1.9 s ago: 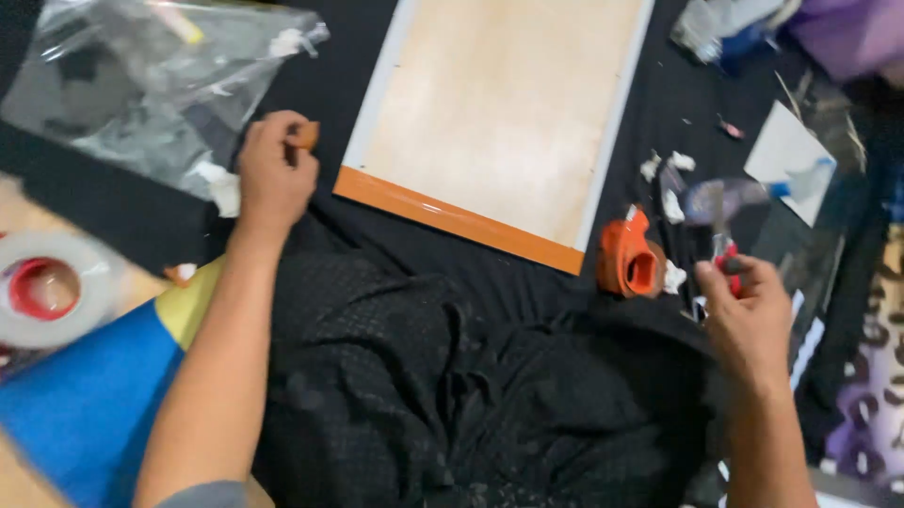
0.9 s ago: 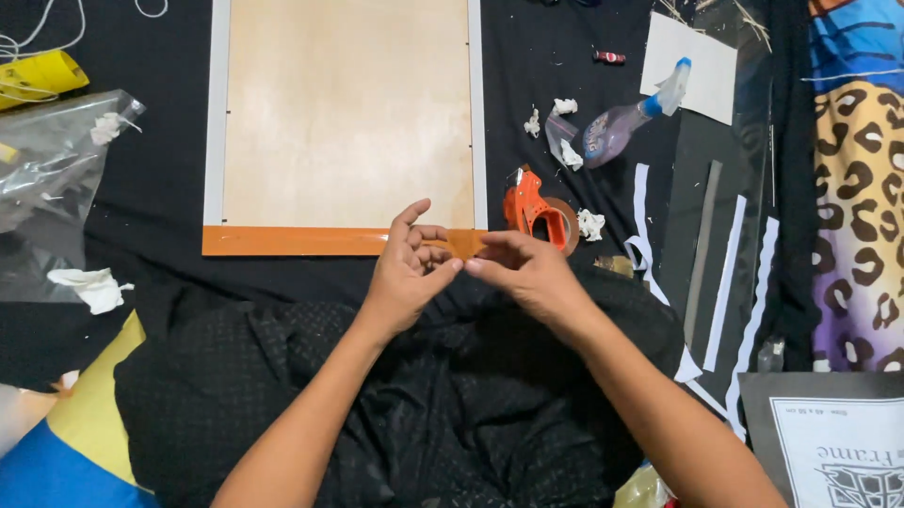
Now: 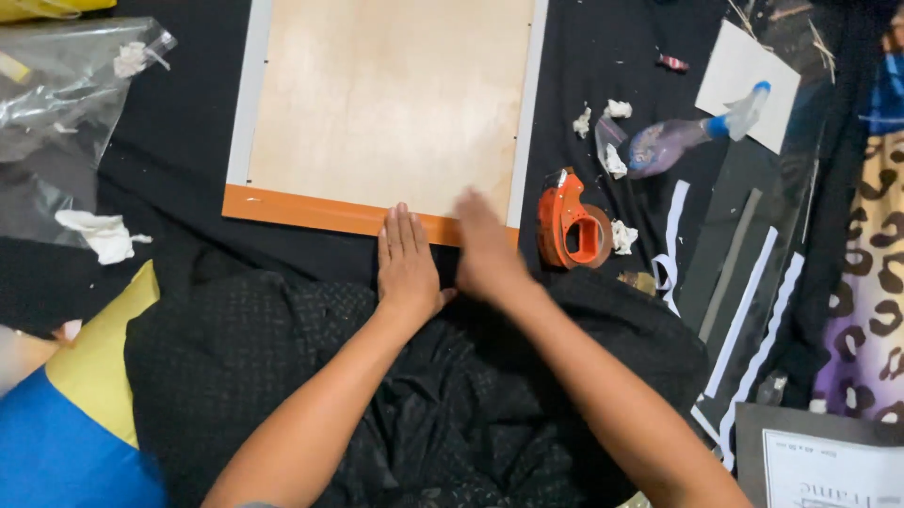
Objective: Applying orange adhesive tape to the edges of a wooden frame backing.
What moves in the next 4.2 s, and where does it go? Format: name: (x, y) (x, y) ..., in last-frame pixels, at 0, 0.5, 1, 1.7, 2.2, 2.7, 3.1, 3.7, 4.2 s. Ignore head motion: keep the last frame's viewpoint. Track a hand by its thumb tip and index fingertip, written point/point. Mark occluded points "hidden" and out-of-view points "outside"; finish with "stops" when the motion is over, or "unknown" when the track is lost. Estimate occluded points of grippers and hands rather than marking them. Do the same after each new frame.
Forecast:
white-edged picture frame with wooden backing: (391, 85) (391, 85) (391, 85) (391, 85) (391, 85) (391, 85) (391, 85) (407, 51) (396, 58)
left hand: (432, 293)/(412, 218) (426, 272)/(356, 213) (323, 194)/(229, 209) (448, 274)/(425, 221) (447, 275)/(420, 220) (452, 284)/(422, 223) (350, 213)/(281, 203) (363, 193)/(300, 193) (420, 225)/(394, 242)
right hand: (471, 263)/(466, 202) (488, 303)/(498, 230) (482, 297)/(509, 235) (457, 297)/(461, 232) (500, 283)/(533, 239) (488, 297)/(507, 241) (478, 302)/(492, 238) (479, 272)/(478, 240) (467, 217)/(486, 215)

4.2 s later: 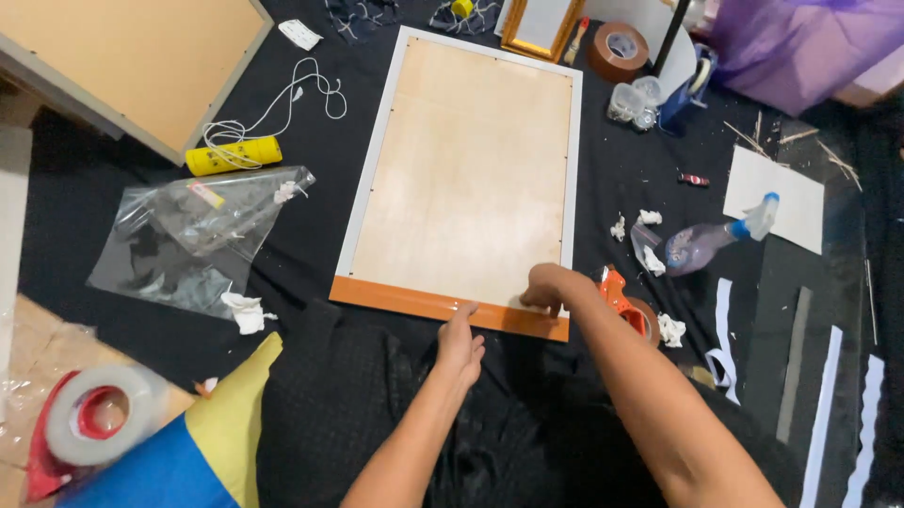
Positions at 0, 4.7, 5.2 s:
white-edged picture frame with wooden backing: (466, 176) (432, 162) (428, 184)
left hand: (482, 299)/(457, 317) (535, 15)/(492, 6) (518, 68)/(482, 67)

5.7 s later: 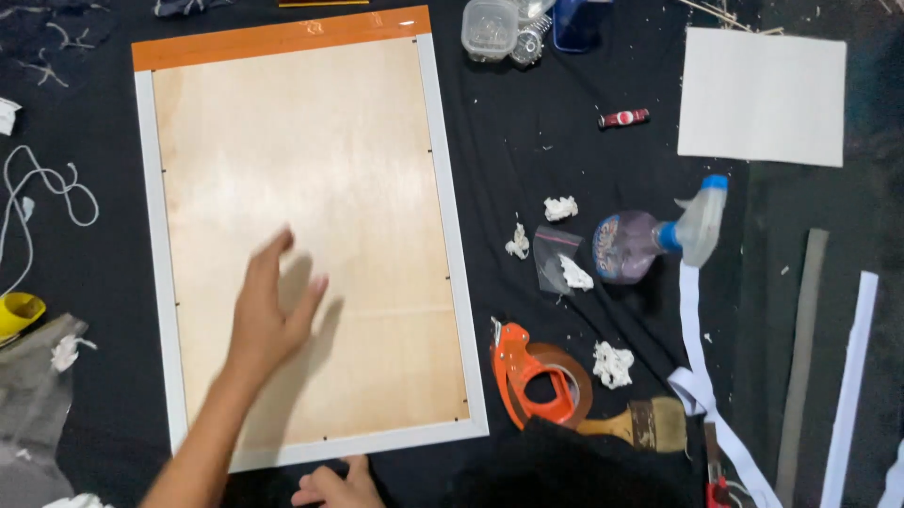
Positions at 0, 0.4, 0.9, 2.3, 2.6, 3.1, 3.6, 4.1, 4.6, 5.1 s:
orange tape dispenser with tape roll: (540, 381) (540, 381) (531, 353) (447, 403) (452, 413) (428, 424) outside (423, 396) (466, 334) (463, 340)
left hand: (321, 282)/(287, 232) (386, 488)/(385, 464) outside/(407, 504) outside outside (324, 504)/(326, 496) outside (178, 472)/(173, 466) (208, 460)/(191, 467) (205, 460)/(185, 481)
right hand: (301, 484)/(325, 460) (363, 486)/(377, 442) (469, 463)/(527, 426) outside/(439, 502) outside/(441, 496) outside/(407, 487) outside outside/(388, 500) (443, 451)/(439, 391) (447, 447)/(435, 390)

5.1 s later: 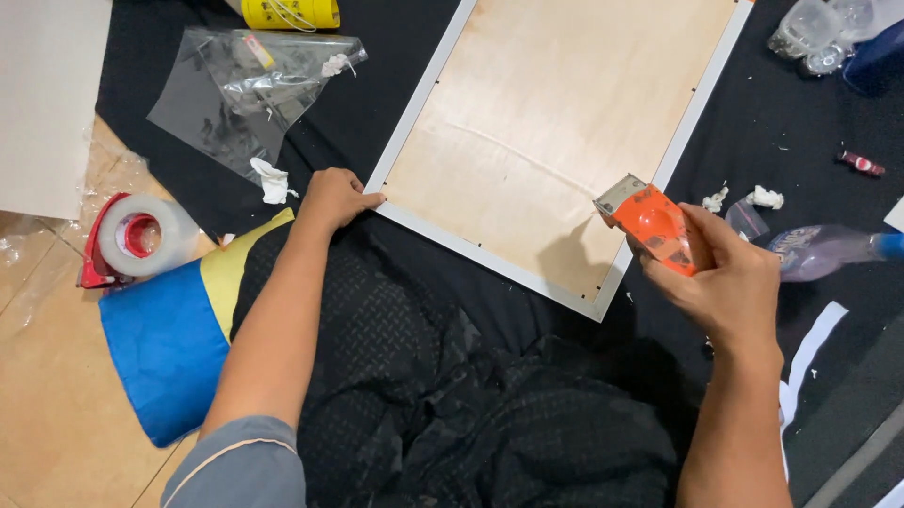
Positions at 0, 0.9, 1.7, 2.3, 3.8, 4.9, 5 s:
orange tape dispenser with tape roll: (651, 226) (647, 227) (647, 263) (592, 267) (467, 244) (434, 226) (433, 226)
left hand: (382, 199)/(360, 204) (395, 193)/(346, 168) (554, 206)/(549, 227) (505, 208)/(491, 213) (371, 188)/(369, 176) (358, 196)/(354, 179) (358, 196)/(353, 179)
right hand: (655, 257)/(678, 211) (637, 256)/(672, 206) (639, 299)/(672, 240) (601, 308)/(617, 250) (479, 278)/(480, 219) (430, 253)/(442, 212) (431, 251)/(443, 211)

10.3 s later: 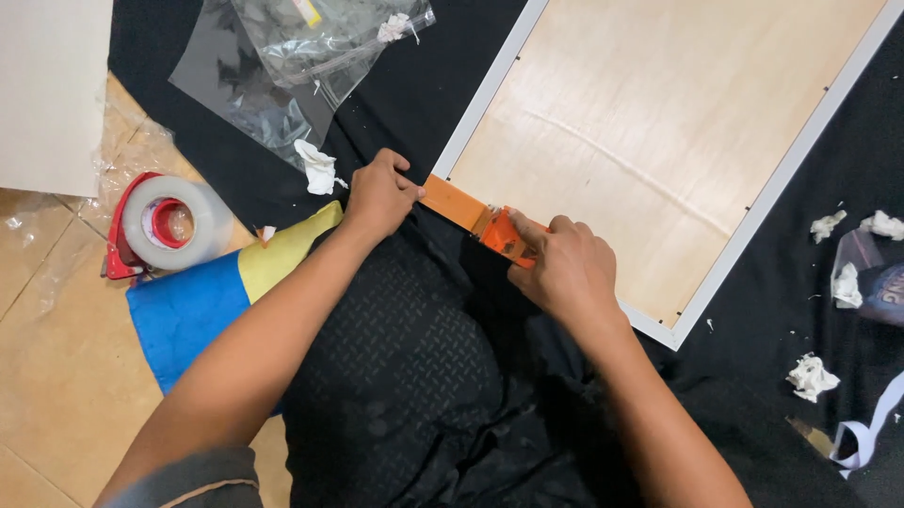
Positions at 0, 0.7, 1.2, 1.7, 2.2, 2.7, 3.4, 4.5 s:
orange tape dispenser with tape roll: (508, 236) (504, 236) (505, 234) (502, 235) (501, 236) (514, 237) (730, 370) (719, 358)
left hand: (418, 189)/(403, 169) (454, 277)/(438, 183) (461, 280)/(423, 180) (459, 266)/(426, 168) (475, 309)/(470, 197) (476, 312)/(485, 203) (450, 311)/(477, 195) (444, 304)/(476, 194)
right hand: (514, 270)/(517, 221) (510, 271)/(516, 218) (509, 269)/(516, 218) (510, 268)/(517, 218) (510, 268)/(515, 217) (524, 268)/(509, 234) (744, 413)/(732, 372) (732, 393)/(713, 351)

